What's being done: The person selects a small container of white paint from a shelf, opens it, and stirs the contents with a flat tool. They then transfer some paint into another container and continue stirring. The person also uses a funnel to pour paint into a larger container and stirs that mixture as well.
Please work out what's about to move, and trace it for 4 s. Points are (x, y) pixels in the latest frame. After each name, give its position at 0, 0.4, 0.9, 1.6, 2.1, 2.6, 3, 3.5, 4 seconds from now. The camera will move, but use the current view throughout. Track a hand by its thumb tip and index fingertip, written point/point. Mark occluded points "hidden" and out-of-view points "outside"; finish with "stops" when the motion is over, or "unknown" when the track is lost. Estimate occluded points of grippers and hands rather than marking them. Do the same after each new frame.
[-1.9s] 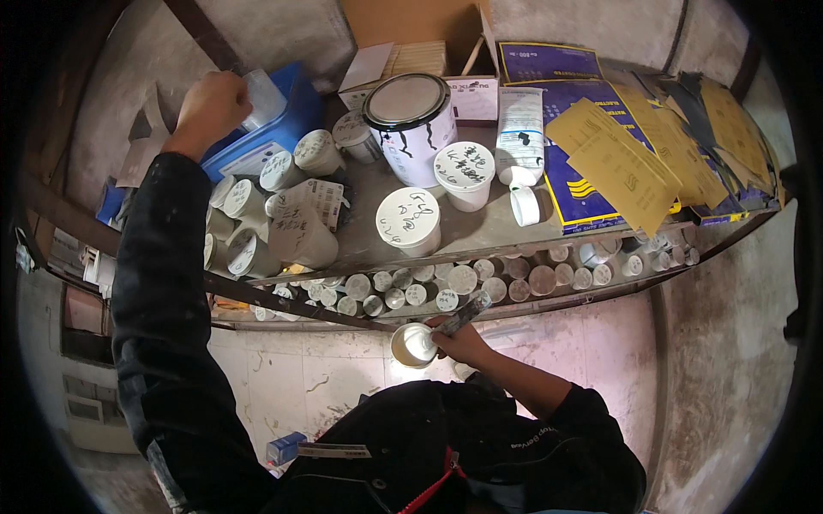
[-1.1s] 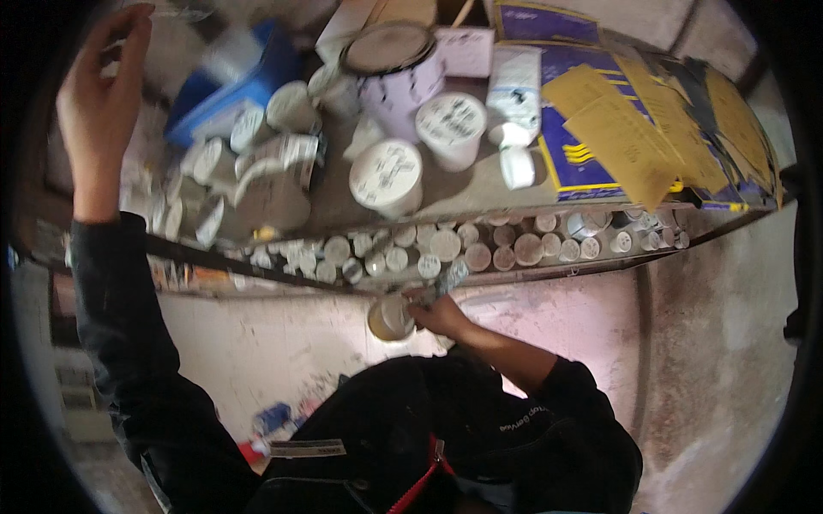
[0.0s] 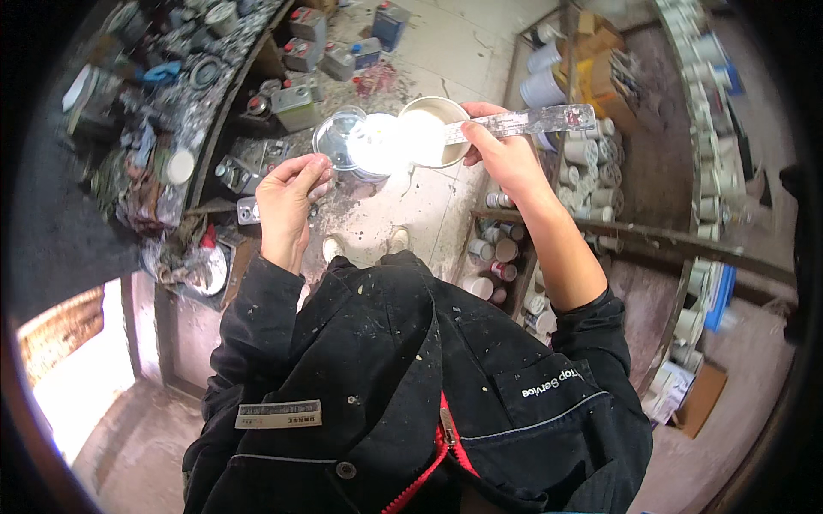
clear plastic cup: (342, 139) (271, 149) (256, 157) (231, 143) (220, 114) (213, 99) (195, 128) stops
white paint tub: (433, 132) (305, 121) (244, 141) (235, 106) (241, 71) (233, 54) (207, 76) (177, 89) (187, 89)
flat metal stirring ruler: (521, 123) (400, 56) (298, 39) (296, 22) (287, 19) (270, 9) (240, 28) (192, 38) (203, 33)
left hand: (320, 159)/(322, 156) (264, 182)/(263, 177) (252, 184)/(253, 181) (226, 171)/(228, 166) (211, 141)/(215, 139) (208, 124)/(209, 122) (194, 150)/(195, 149) (199, 138)/(200, 137) (197, 140)/(199, 140)
right hand: (463, 124)/(457, 112) (345, 95)/(339, 81) (280, 93)/(284, 87) (267, 67)/(270, 61) (261, 53)/(260, 52) (251, 40)/(248, 41) (224, 59)/(222, 60) (192, 65)/(195, 62) (203, 64)/(205, 62)

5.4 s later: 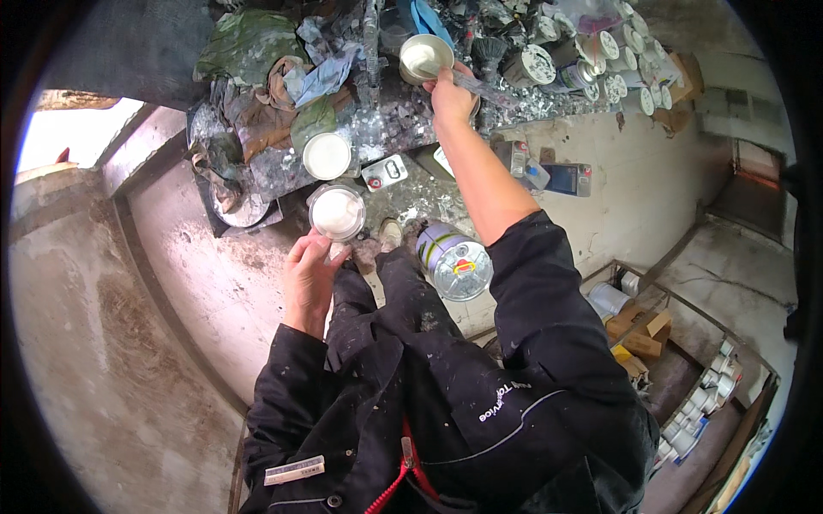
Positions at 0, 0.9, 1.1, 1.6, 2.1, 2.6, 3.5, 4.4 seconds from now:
clear plastic cup: (337, 212) (383, 113) (393, 98) (365, 192) (298, 281) (296, 262) (320, 255) (322, 255)
flat metal stirring ruler: (473, 85) (462, 58) (465, 62) (387, 147) (294, 248) (288, 241) (329, 229) (327, 227)
rectangular metal solvent can: (324, 207) (324, 207) (324, 207) (324, 207) (322, 208) (333, 210) (363, 276) (369, 271)
left hand: (321, 241)/(318, 239) (365, 134)/(364, 133) (376, 117)/(374, 117) (340, 210)/(341, 215) (291, 295)/(291, 300) (293, 277)/(293, 279) (326, 270)/(323, 267) (328, 267)/(325, 264)
right hand: (443, 66)/(448, 63) (517, 65)/(505, 73) (522, 74)/(514, 82) (379, 146)/(389, 147) (326, 226)/(345, 191) (342, 218)/(331, 186) (367, 278)/(346, 250) (369, 275)/(347, 248)

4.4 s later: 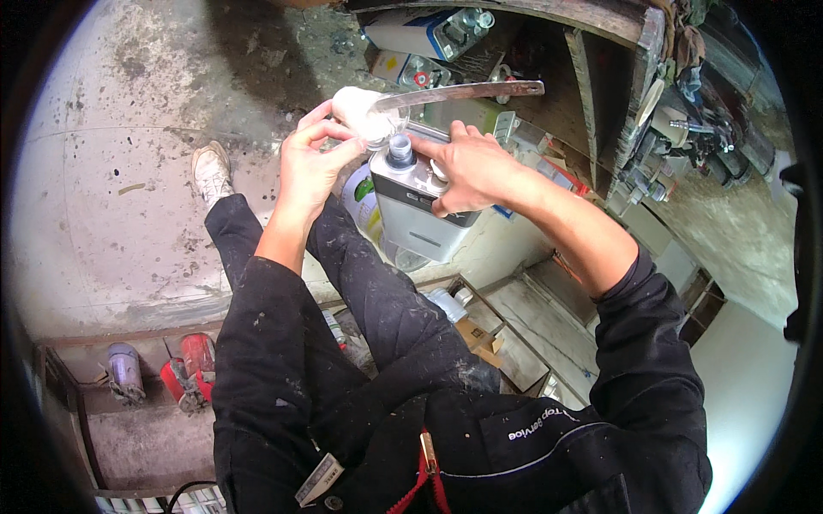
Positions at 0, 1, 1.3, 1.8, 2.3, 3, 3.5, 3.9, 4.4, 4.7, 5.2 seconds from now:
clear plastic cup: (368, 117) (345, 91) (446, 118) (683, 187) (728, 165) (716, 159) (722, 163) stops
flat metal stirring ruler: (457, 93) (445, 27) (609, 100) (782, 277) (791, 240) (769, 232) (773, 230) (776, 236) stops
rectangular metal solvent can: (424, 197) (361, 35) (445, 80) stops
left hand: (362, 145)/(355, 136) (311, 122)/(304, 120) (406, 141)/(398, 149) (689, 203)/(683, 204) (739, 165)/(730, 157) (725, 157)/(719, 154) (731, 163)/(726, 158) stops
right hand: (443, 208)/(409, 138) (345, 73)/(406, 35) (607, 132)/(611, 77) (780, 288)/(780, 273) (790, 246)/(789, 234) (772, 239)/(763, 229) (775, 237)/(766, 229) (779, 242)/(769, 234) (777, 240)/(767, 234) (777, 238)/(766, 232) (776, 246)/(767, 239)

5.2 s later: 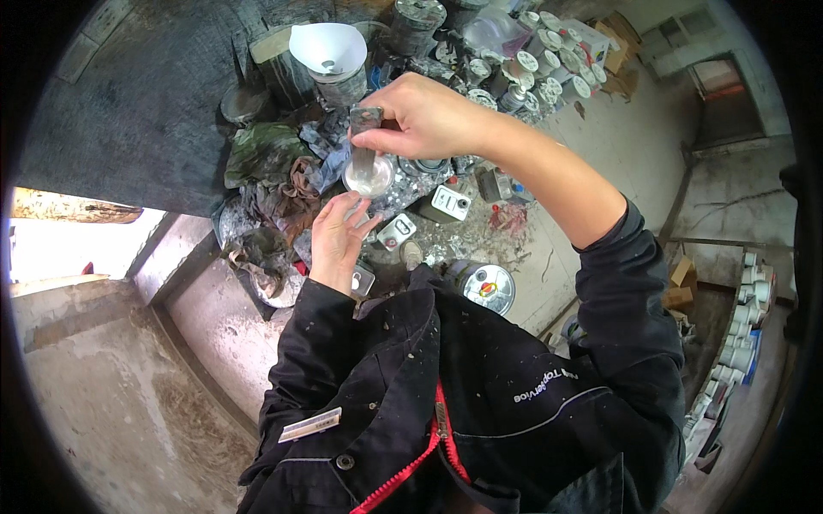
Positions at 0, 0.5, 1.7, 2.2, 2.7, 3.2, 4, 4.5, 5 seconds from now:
clear plastic cup: (368, 175) (369, 172) (371, 165) (374, 168) (375, 165) (374, 163) (346, 147) (335, 143) (323, 134)
flat metal stirring ruler: (364, 140) (369, 134) (375, 127) (373, 135) (383, 131) (380, 122) (412, 118) (398, 106) (390, 87)
left hand: (347, 196)/(352, 195) (346, 194)/(351, 193) (348, 188)/(355, 186) (353, 187)/(359, 184) (351, 188)/(358, 184) (350, 183)/(353, 182) (327, 171)/(329, 169) (317, 164)/(320, 162) (307, 156)/(309, 154)
right hand: (363, 142)/(383, 132) (365, 138)/(383, 129) (370, 135)/(389, 126) (376, 135)/(390, 125) (376, 134)/(394, 125) (381, 116)/(383, 112) (476, 89)/(460, 95) (475, 68)/(461, 77) (468, 44)/(454, 57)

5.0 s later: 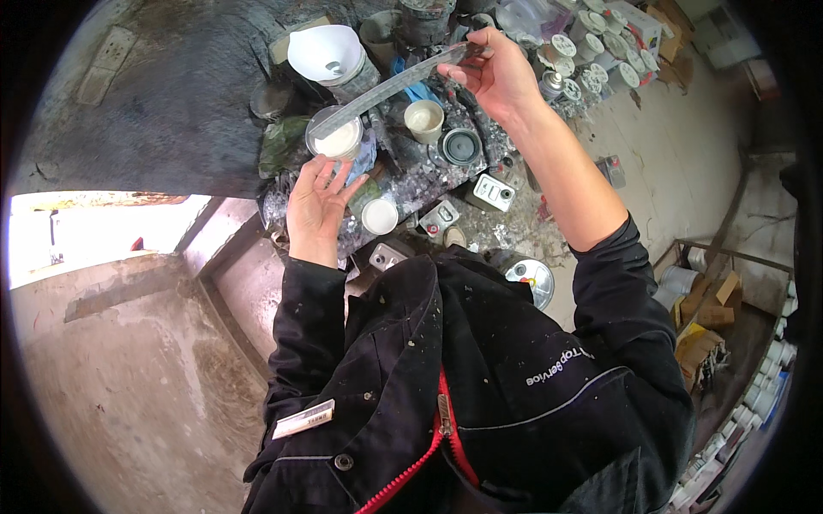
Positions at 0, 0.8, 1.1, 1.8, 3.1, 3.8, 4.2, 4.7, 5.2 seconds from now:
clear plastic cup: (334, 134) (328, 136) (347, 145) (393, 156) (357, 184) (363, 183) (366, 179) (388, 164) (399, 163)
white paint tub: (424, 121) (424, 121) (424, 121) (424, 121) (426, 122) (430, 120) (442, 115) (437, 136) (420, 153)
flat metal stirring ruler: (393, 85) (432, 84) (465, 73) (425, 82) (324, 124) (337, 125) (339, 122) (372, 110) (390, 93)
left hand: (318, 158)/(324, 153) (309, 159)/(318, 156) (326, 168)/(334, 165) (366, 178)/(371, 179) (337, 203)/(342, 209) (345, 205)/(351, 204) (349, 200)/(354, 201) (369, 187)/(374, 186) (388, 185)/(391, 183)
right hand: (473, 32)/(461, 47) (500, 69)/(490, 70) (532, 69)/(520, 69) (434, 41)/(428, 54) (423, 142)/(445, 113) (425, 140)/(448, 109) (432, 135)/(461, 106) (450, 169)/(456, 111) (451, 180)/(436, 116)

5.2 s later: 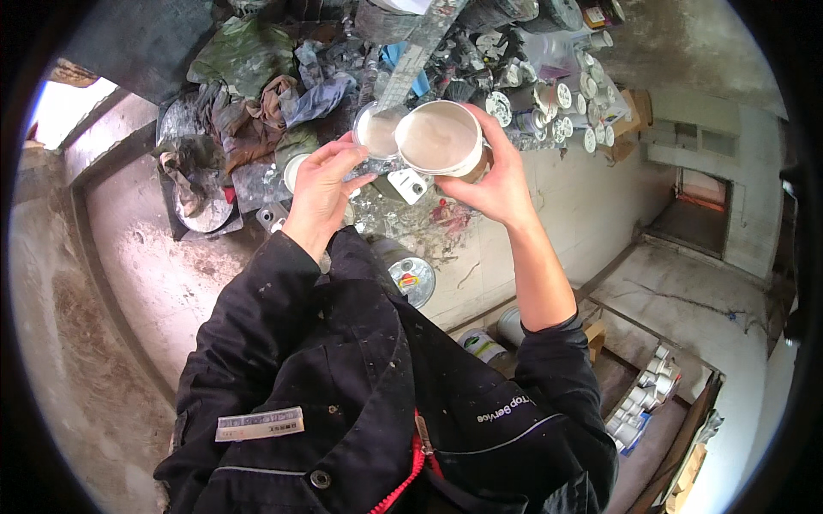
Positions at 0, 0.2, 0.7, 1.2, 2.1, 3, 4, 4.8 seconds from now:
clear plastic cup: (381, 130) (383, 130) (382, 127) (380, 127) (383, 157) (385, 163) (342, 135) (349, 126)
white paint tub: (442, 140) (445, 142) (450, 149) (452, 155) (469, 133) (553, 131) hidden hidden
flat metal stirring ruler: (418, 51) (420, 52) (410, 51) (395, 77) (399, 71) (450, 130) (390, 104) (394, 100)
left hand: (357, 149)/(359, 148) (359, 150)/(362, 147) (353, 146)/(357, 143) (350, 145)/(353, 141) (359, 168)/(356, 178) (351, 178)/(355, 176) (306, 152)/(312, 155) (313, 144)/(318, 144)
right hand: (440, 177)/(460, 105) (444, 179)/(463, 107) (443, 189)/(464, 114) (437, 183)/(461, 128) (441, 138)/(474, 131) (439, 137)/(431, 122) (377, 112)/(391, 104) (379, 111)/(408, 104)

